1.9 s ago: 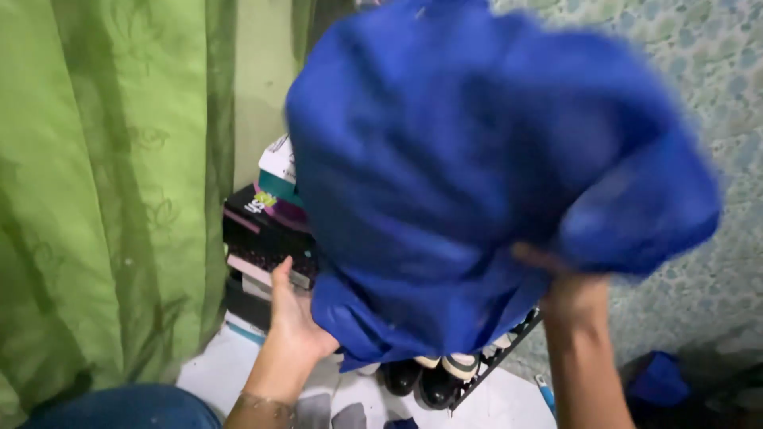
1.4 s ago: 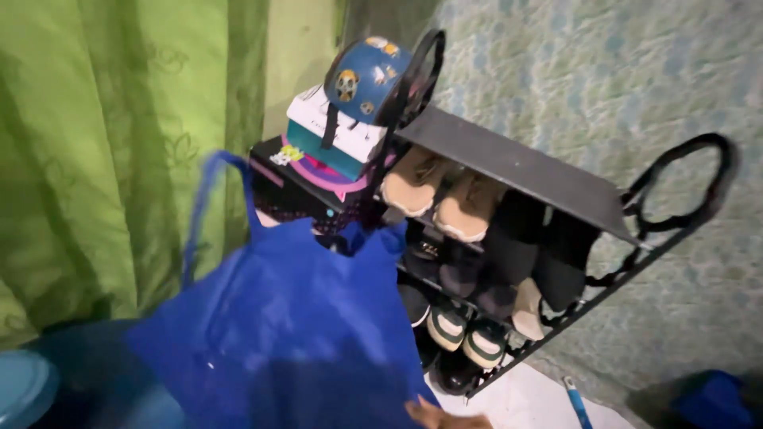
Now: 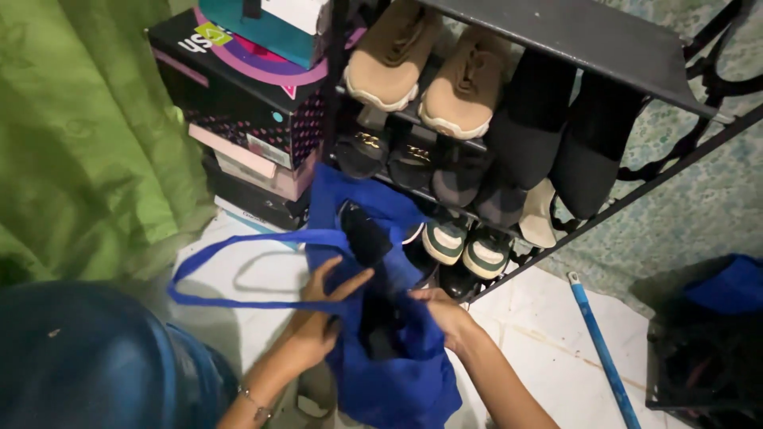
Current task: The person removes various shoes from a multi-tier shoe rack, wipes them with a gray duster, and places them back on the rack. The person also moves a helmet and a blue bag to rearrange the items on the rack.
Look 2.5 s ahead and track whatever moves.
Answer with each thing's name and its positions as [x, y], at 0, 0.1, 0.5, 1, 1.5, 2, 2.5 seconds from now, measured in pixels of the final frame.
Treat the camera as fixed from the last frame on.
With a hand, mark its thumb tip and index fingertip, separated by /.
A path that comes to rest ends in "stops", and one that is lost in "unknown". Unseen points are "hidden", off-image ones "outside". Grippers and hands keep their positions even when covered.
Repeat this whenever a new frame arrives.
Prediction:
blue tote bag: [381, 310] [373, 312] [376, 317] [386, 320] [388, 317] [409, 316] [387, 309]
left hand: [335, 324]/[364, 276] [351, 312]/[369, 285] [393, 282]/[420, 272] [396, 302]/[393, 298] [414, 282]/[420, 262] [393, 282]/[385, 278] [326, 270]/[330, 272]
right hand: [410, 299]/[401, 301] [425, 288]/[414, 290] [417, 317]/[407, 323] [361, 381]/[391, 318] [396, 366]/[413, 305] [373, 324]/[385, 298] [388, 338]/[400, 296]

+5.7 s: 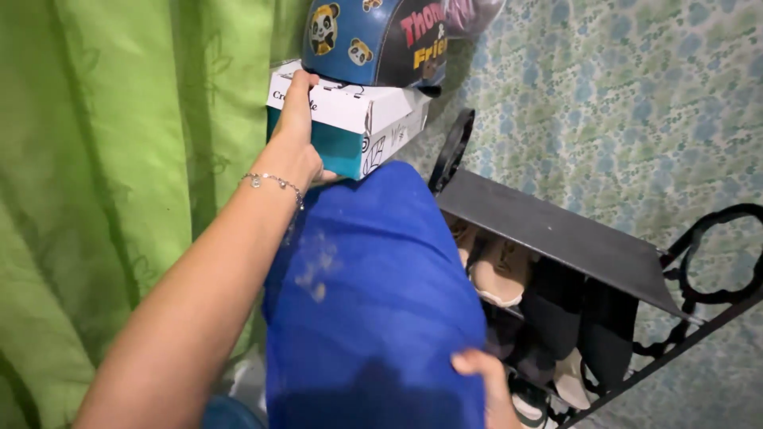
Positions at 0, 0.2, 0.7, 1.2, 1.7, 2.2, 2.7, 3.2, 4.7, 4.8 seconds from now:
blue tote bag: [372, 304] [353, 288] [355, 243] [378, 234] [397, 229] [400, 225] [301, 232] stops
white and teal shoebox: [348, 125] [347, 128] [358, 140] [356, 153] [356, 156] [353, 162] [355, 164] [330, 164] stops
blue helmet with panda stickers: [372, 36] [370, 30] [383, 36] [375, 59] [381, 72] [380, 80] [380, 96] stops
left hand: [318, 73]/[341, 94] [312, 73]/[340, 96] [316, 83]/[346, 103] [312, 99]/[338, 115] [323, 110]/[349, 123] [331, 115]/[349, 132] [321, 124]/[334, 147] [431, 252]/[436, 204] unknown
right hand: [451, 376]/[429, 365] [420, 302]/[394, 295] [395, 235]/[385, 222] [408, 215]/[394, 208] [314, 250]/[336, 217] [342, 255]/[322, 234] outside/[396, 416] [575, 400]/[585, 371] outside outside

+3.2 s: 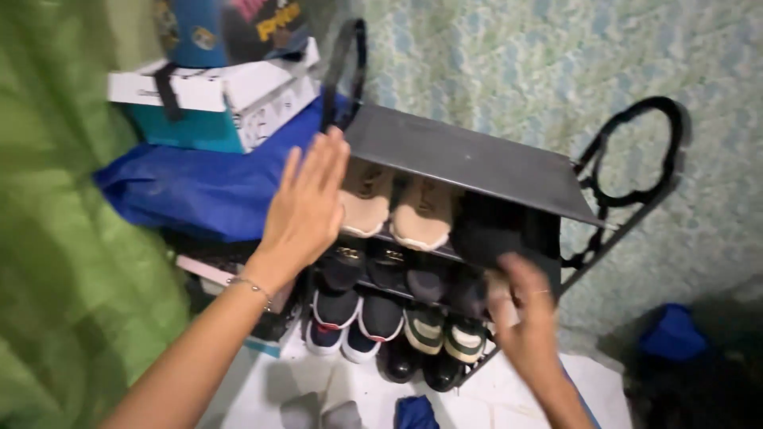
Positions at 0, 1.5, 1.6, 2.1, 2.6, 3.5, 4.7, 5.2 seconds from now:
fluffy gray duster: hidden [518, 396] [592, 341] [527, 197] [484, 126] [596, 175] [484, 194] [497, 159]
right hand: [496, 300]/[501, 273] outside outside/[634, 366] [489, 190]/[504, 181] [489, 155]/[471, 137] [554, 181]/[565, 176] [464, 191]/[476, 186] [459, 161]/[478, 157]

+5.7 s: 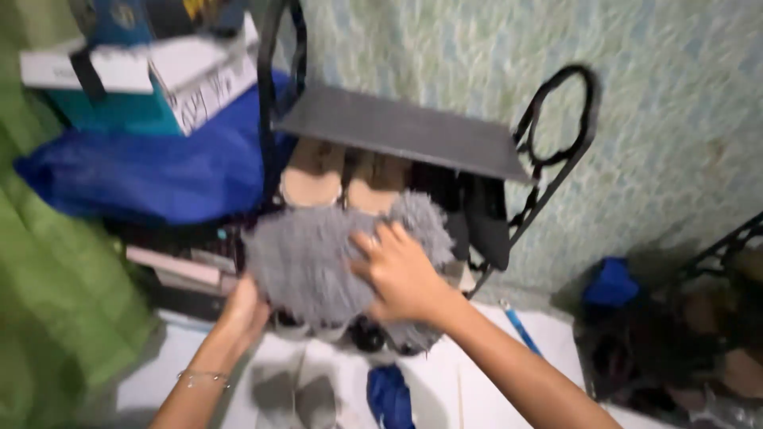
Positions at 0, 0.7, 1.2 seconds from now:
fluffy gray duster: [346, 265] [430, 415] outside
off-white shoe with gray toe: [274, 399] [291, 423] outside
off-white shoe with gray toe: [320, 403] [320, 403] [341, 414]
left hand: [255, 262]/[272, 256] outside/[295, 412] [284, 395]/[260, 385]
right hand: [375, 303]/[355, 263] outside/[441, 428] [351, 411]/[356, 373]

